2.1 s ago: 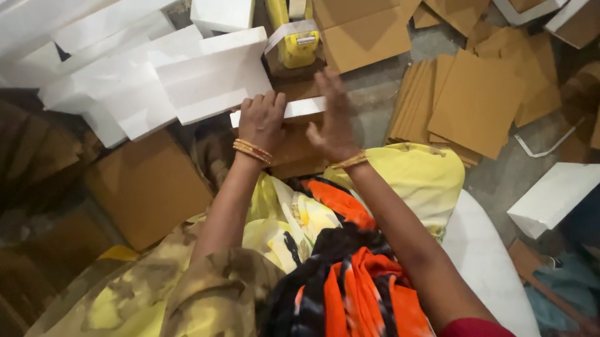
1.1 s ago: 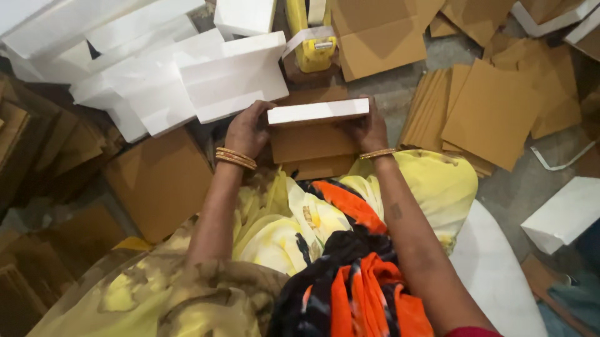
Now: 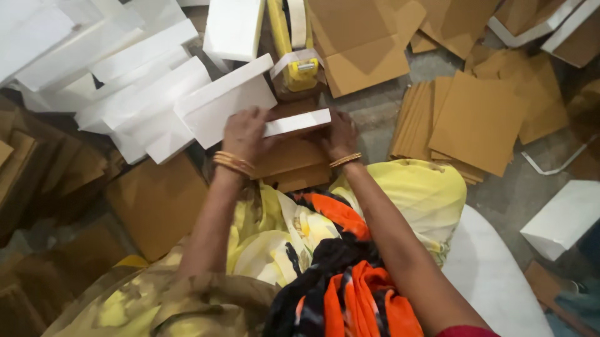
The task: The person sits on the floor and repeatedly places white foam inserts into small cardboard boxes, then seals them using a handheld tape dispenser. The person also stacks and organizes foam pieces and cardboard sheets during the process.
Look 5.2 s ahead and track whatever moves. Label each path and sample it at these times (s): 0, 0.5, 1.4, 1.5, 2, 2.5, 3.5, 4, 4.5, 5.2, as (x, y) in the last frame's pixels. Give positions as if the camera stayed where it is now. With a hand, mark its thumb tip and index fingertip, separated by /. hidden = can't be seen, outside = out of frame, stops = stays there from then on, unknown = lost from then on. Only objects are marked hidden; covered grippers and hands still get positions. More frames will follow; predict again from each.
white foam corner piece clad in cardboard: (286, 130) (291, 123) (293, 127) (294, 127) (296, 127) (300, 134) (306, 143) (318, 129) (303, 125) (339, 115)
left hand: (276, 136)/(268, 118) (286, 126)/(284, 107) (292, 129)/(287, 112) (292, 128)/(287, 112) (288, 128)/(290, 113) (292, 134)/(295, 118) (300, 141)/(307, 125) (278, 128)/(286, 111) (286, 126)/(290, 107) (314, 125)/(305, 102)
right hand: (309, 135)/(323, 112) (339, 92)/(329, 78) (323, 133)/(323, 130) (327, 131)/(330, 125) (328, 98)/(336, 67) (316, 104)/(325, 65) (342, 154)/(335, 129) (366, 120)/(356, 104) (310, 68)/(310, 69) (314, 132)/(311, 129)

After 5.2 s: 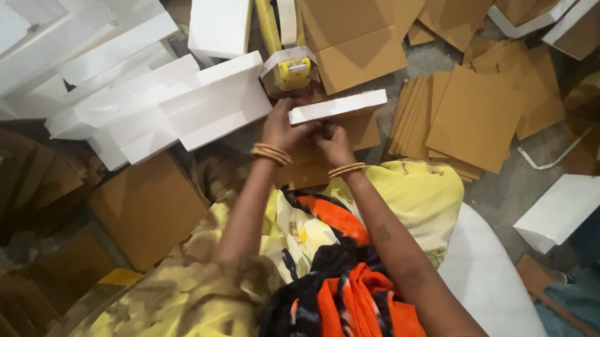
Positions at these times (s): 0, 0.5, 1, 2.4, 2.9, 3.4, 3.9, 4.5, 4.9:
white foam corner piece clad in cardboard: (337, 116) (327, 117) (335, 147) (339, 117) (287, 133) (284, 129) (290, 126) (288, 132) (298, 143)
left hand: (312, 127)/(302, 103) (294, 129)/(296, 106) (299, 149)/(298, 131) (299, 152)/(288, 128) (276, 134)/(273, 118) (276, 126)/(276, 113) (277, 128)/(278, 110) (277, 129)/(280, 112) (286, 138)/(291, 123)
right hand: (312, 133)/(309, 129) (307, 97)/(316, 59) (303, 117)/(308, 73) (350, 136)/(355, 121) (326, 67)/(323, 62) (314, 131)/(312, 128) (331, 113)/(335, 107) (305, 90)/(311, 52) (325, 122)/(319, 93)

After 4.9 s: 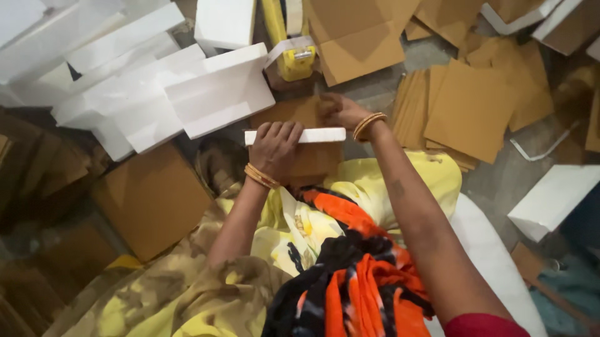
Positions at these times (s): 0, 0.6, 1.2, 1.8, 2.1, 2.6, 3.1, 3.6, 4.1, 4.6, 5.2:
white foam corner piece clad in cardboard: (302, 145) (304, 147) (334, 132) (335, 122) (336, 121) (328, 128) (335, 153) (336, 158) (330, 154) (330, 152) outside
left hand: (292, 140)/(297, 125) (295, 142)/(302, 129) (285, 136)/(295, 118) (294, 128)/(293, 111) (303, 133)/(295, 110) (297, 139)/(294, 114) (288, 155)/(296, 139) (296, 165)/(291, 149) (300, 162)/(291, 137) (305, 156)/(295, 128) (287, 163)/(279, 141)
right hand: (328, 125)/(323, 97) (330, 149)/(326, 136) (351, 60)/(341, 54) (307, 144)/(305, 140) (307, 143)/(303, 137) (318, 113)/(326, 90) (306, 125)/(316, 86) (319, 139)/(326, 130) (336, 160)/(325, 138) (337, 156)/(327, 135) (58, 266)/outside

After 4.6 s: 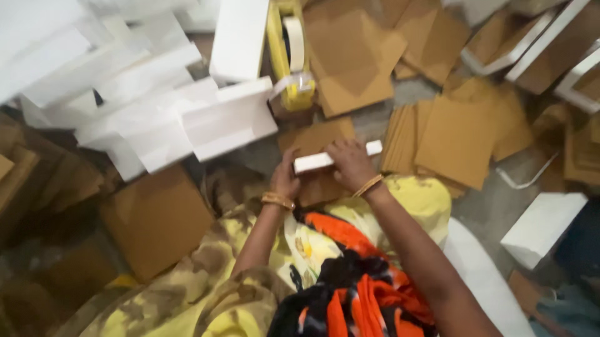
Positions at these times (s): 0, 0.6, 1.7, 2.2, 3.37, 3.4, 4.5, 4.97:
white foam corner piece clad in cardboard: (330, 165) outside hidden hidden hidden hidden hidden hidden
stack of large creased cardboard sheets: (444, 143) (444, 143) (480, 164) (459, 150) (321, 185) (322, 185) (328, 184) (335, 182)
left hand: (307, 170)/(297, 144) (290, 178)/(282, 158) (418, 175)/(394, 154) (411, 161)/(394, 149) (294, 187)/(286, 183) (295, 189)/(285, 185) (278, 189)/(279, 176) (276, 192)/(285, 183)
right hand: (337, 168)/(326, 149) (105, 239)/(58, 204) (491, 171)/(497, 174) (468, 177)/(470, 165) (345, 181)/(344, 179) (344, 182)/(344, 178) (365, 183)/(360, 163) (382, 169)/(367, 161)

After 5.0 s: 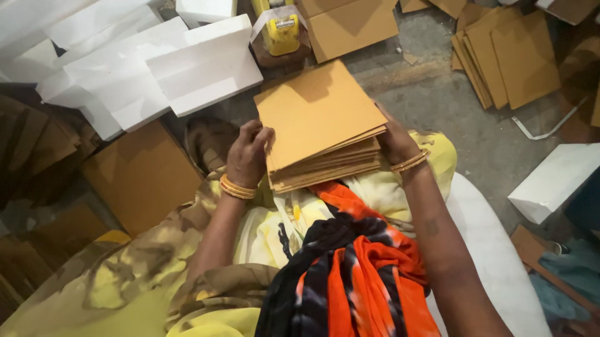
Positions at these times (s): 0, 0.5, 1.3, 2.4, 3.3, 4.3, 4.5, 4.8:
stack of large creased cardboard sheets: (321, 124) (316, 110) (310, 111) (293, 128) (297, 121) stops
white L-shaped foam piece: (205, 66) (205, 66) (205, 66) (205, 66) (293, 144) (304, 147) (302, 140) (295, 118)
left hand: (261, 139)/(268, 128) (260, 130)/(249, 111) (292, 143)/(271, 125) (271, 143)/(249, 139) (271, 143)/(263, 126) (282, 138)/(289, 114) (287, 128)/(291, 102) (281, 111)/(280, 82)
right hand: (376, 109)/(362, 101) (364, 128)/(356, 100) (346, 131)/(350, 107) (319, 130)/(334, 111) (346, 92)/(344, 87) (316, 133)/(322, 103) (324, 127)/(326, 102) (311, 111)/(331, 47)

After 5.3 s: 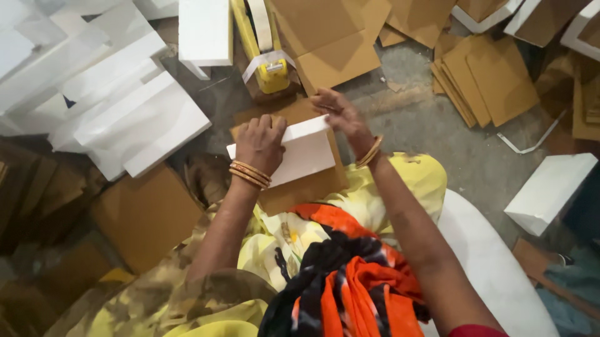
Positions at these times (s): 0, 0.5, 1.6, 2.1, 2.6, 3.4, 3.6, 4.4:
white L-shaped foam piece: (291, 150) (292, 145) (300, 140) (302, 144) (305, 148) (301, 152) stops
stack of small cardboard sheets: (485, 80) (485, 80) (485, 80) (484, 87) (483, 85) (446, 80) (441, 82) (431, 114)
left hand: (283, 147)/(281, 125) (286, 143)/(283, 122) (291, 136)/(286, 120) (285, 139)/(284, 123) (286, 145)/(284, 129) stops
right hand: (327, 120)/(325, 89) (341, 79)/(329, 55) (412, 75)/(423, 62) (499, 88)/(548, 64) (487, 73)/(512, 50) (452, 81)/(483, 33) (448, 84)/(472, 36) (431, 122)/(465, 90)

